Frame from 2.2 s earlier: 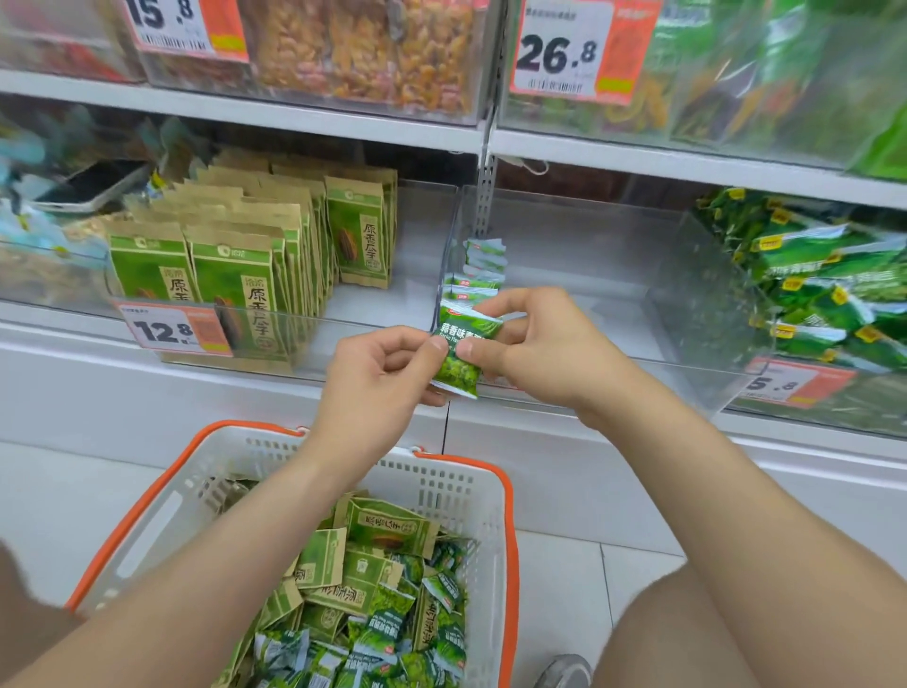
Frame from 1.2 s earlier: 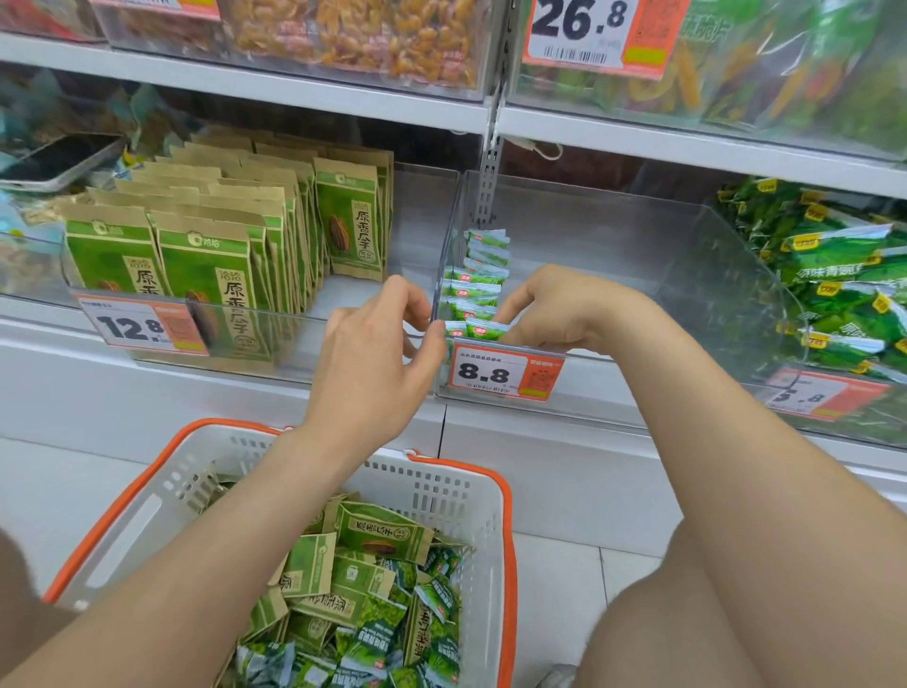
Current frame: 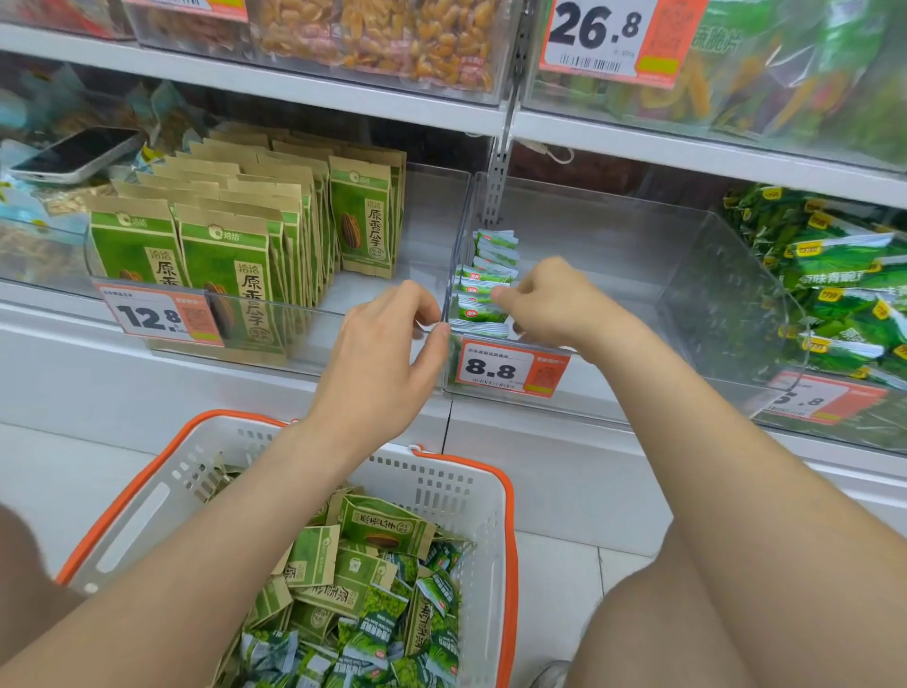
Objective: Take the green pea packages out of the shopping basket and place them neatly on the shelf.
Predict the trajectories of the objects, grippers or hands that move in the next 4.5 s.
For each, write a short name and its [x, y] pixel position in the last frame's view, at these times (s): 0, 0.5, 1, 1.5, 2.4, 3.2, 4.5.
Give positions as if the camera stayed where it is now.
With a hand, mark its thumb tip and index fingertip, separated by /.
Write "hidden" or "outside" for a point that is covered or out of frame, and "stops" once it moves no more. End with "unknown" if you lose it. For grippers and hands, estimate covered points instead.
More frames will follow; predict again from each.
small green pea packet: hidden hidden hidden [431, 548] [509, 293] hidden hidden
left hand: [441, 324]/[434, 327] [419, 515]/[409, 519] [346, 628]/[405, 610] [423, 560]/[418, 528] [471, 363]/[456, 322] [464, 365]/[462, 340] [452, 305]/[444, 257]
right hand: [497, 290]/[520, 319] [462, 511]/[481, 520] [434, 563]/[450, 562] [451, 520]/[451, 489] [525, 296]/[529, 287] [502, 358]/[498, 364] [496, 246]/[474, 262]

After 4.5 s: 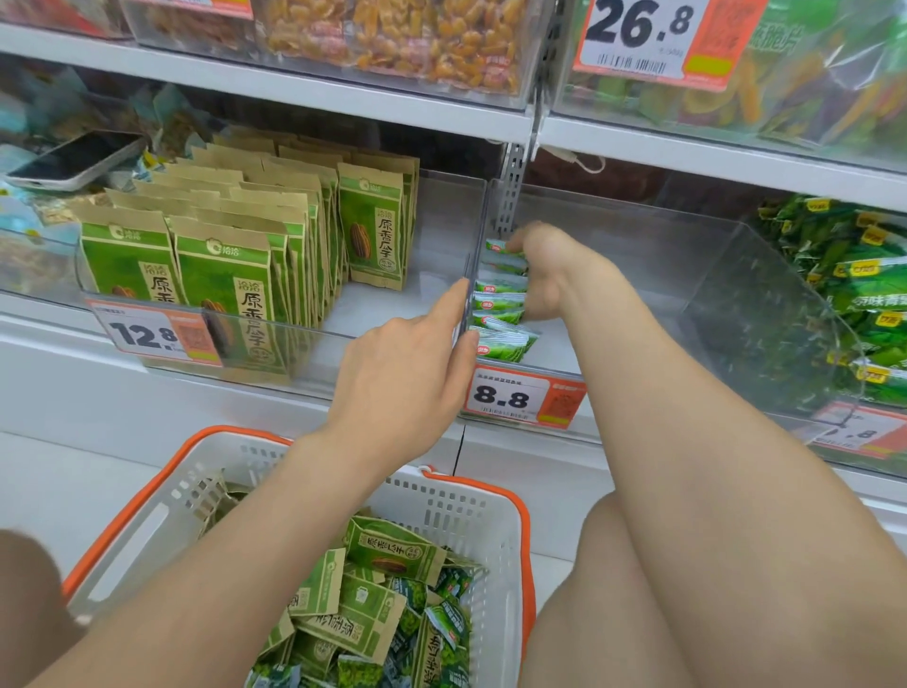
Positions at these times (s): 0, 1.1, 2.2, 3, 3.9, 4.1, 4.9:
left hand: [470, 326]/[462, 273] [471, 326]/[471, 271] [472, 328]/[470, 271] [465, 346]/[471, 307] [430, 592]/[419, 608] outside/[424, 676] [478, 555]/[485, 512]
right hand: [515, 258]/[491, 276] [503, 316]/[513, 323] [522, 311]/[521, 331] [560, 330]/[571, 352] [493, 552]/[511, 573] [487, 568]/[499, 586] [534, 509]/[559, 516]

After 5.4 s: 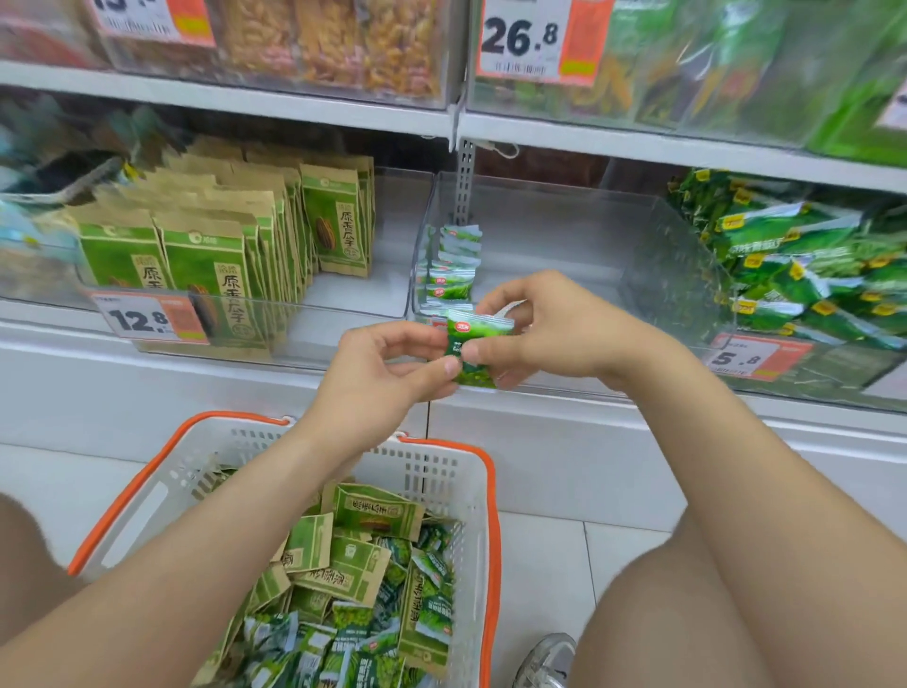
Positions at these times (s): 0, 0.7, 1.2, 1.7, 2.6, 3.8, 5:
small green pea packet: [475, 346] [507, 254] [488, 242] stops
small green pea packet: hidden hidden hidden hidden hidden [435, 264] [492, 256]
left hand: [454, 365]/[446, 347] [426, 277]/[414, 218] [419, 281]/[405, 224] [425, 264]/[413, 243] [384, 685]/[384, 656] [403, 287]/[399, 288] [436, 280]/[417, 232]
right hand: [465, 355]/[479, 328] [512, 249]/[530, 241] [511, 264]/[516, 249] [494, 217]/[497, 233] [436, 508]/[446, 520] [447, 259]/[452, 268] [503, 259]/[522, 261]

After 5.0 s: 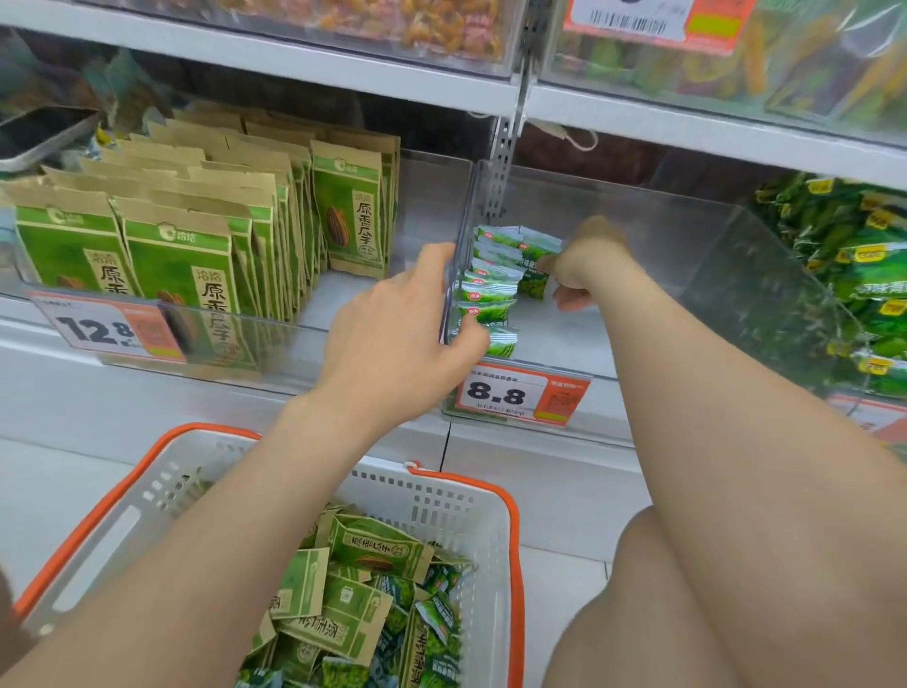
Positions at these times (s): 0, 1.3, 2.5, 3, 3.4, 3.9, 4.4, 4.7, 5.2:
small green pea packet: hidden hidden [428, 377] [477, 333] [557, 259] [535, 274] [540, 282] stops
left hand: [476, 307]/[456, 242] [259, 685]/[281, 671] [404, 378]/[403, 376] [449, 336]/[426, 298] [479, 301]/[461, 241] [454, 322]/[457, 234] [468, 298]/[461, 227] [436, 353]/[427, 346] [325, 663]/[319, 668]
right hand: [546, 271]/[568, 275] [374, 632]/[384, 652] [493, 365]/[443, 324] [468, 342]/[467, 310] [549, 260]/[568, 247] [533, 260]/[551, 265] [554, 253]/[575, 244] [508, 273]/[534, 304] [447, 608]/[465, 630]

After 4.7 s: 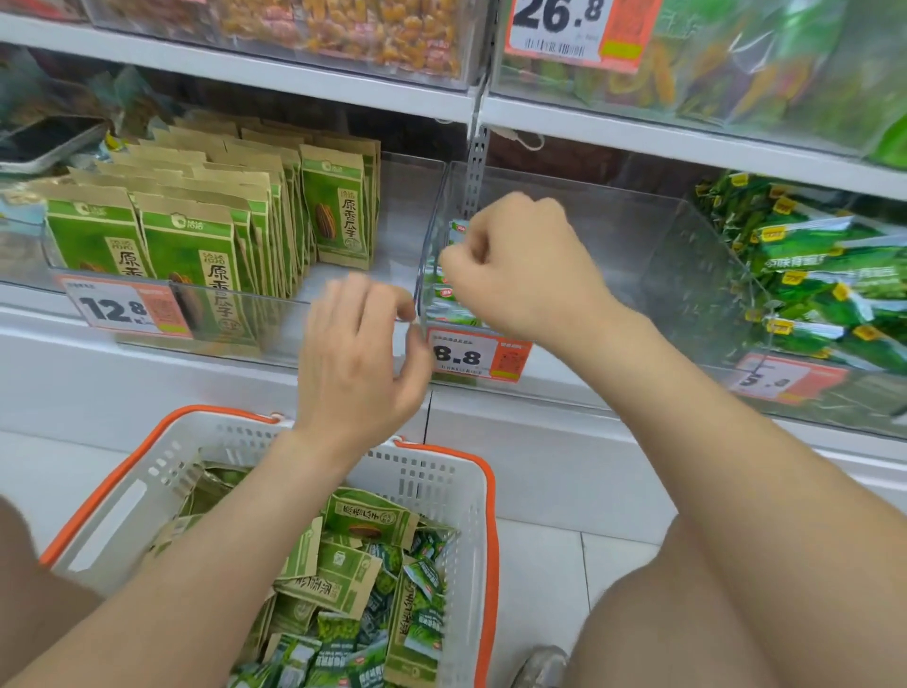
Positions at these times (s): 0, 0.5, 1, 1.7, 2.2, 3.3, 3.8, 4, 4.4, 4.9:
small green pea packet: hidden hidden hidden [398, 459] [449, 328] [506, 274] stops
left hand: [409, 322]/[402, 316] [319, 613]/[314, 614] [297, 671]/[310, 631] [389, 446]/[410, 430] [422, 352]/[424, 341] [431, 294]/[415, 267] [430, 295]/[415, 269] [428, 296]/[414, 269] [414, 312]/[401, 283] [293, 600]/[282, 605]
right hand: [465, 251]/[489, 278] [425, 546]/[439, 560] [390, 549]/[396, 555] [408, 500]/[382, 449] [433, 335]/[452, 332] [505, 282]/[514, 270] [489, 280]/[522, 270] [505, 286]/[514, 279] [510, 238]/[491, 250] [383, 549]/[397, 558]

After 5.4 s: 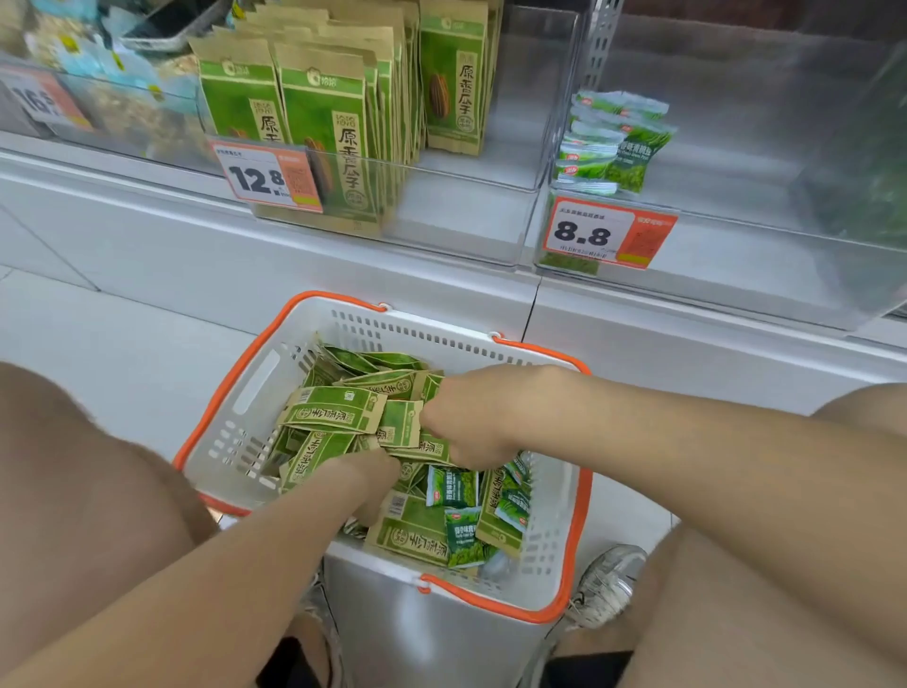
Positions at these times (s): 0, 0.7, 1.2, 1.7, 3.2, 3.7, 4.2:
small green pea packet: hidden [504, 315] [567, 212] [698, 116] [645, 173] stops
small green pea packet: [453, 487] [453, 487] [453, 487] [453, 487] [453, 487] [467, 487] [513, 402]
left hand: [368, 512]/[379, 491] [490, 297]/[495, 295] [545, 238]/[541, 231] [569, 170]/[574, 153] [504, 390]/[487, 391] [438, 492]/[446, 473] [503, 429]/[507, 392]
right hand: [461, 425]/[466, 432] [495, 331]/[533, 329] [575, 185]/[593, 207] [677, 102]/[698, 131] [523, 367]/[548, 368] [512, 415]/[520, 424] [538, 369]/[547, 383]

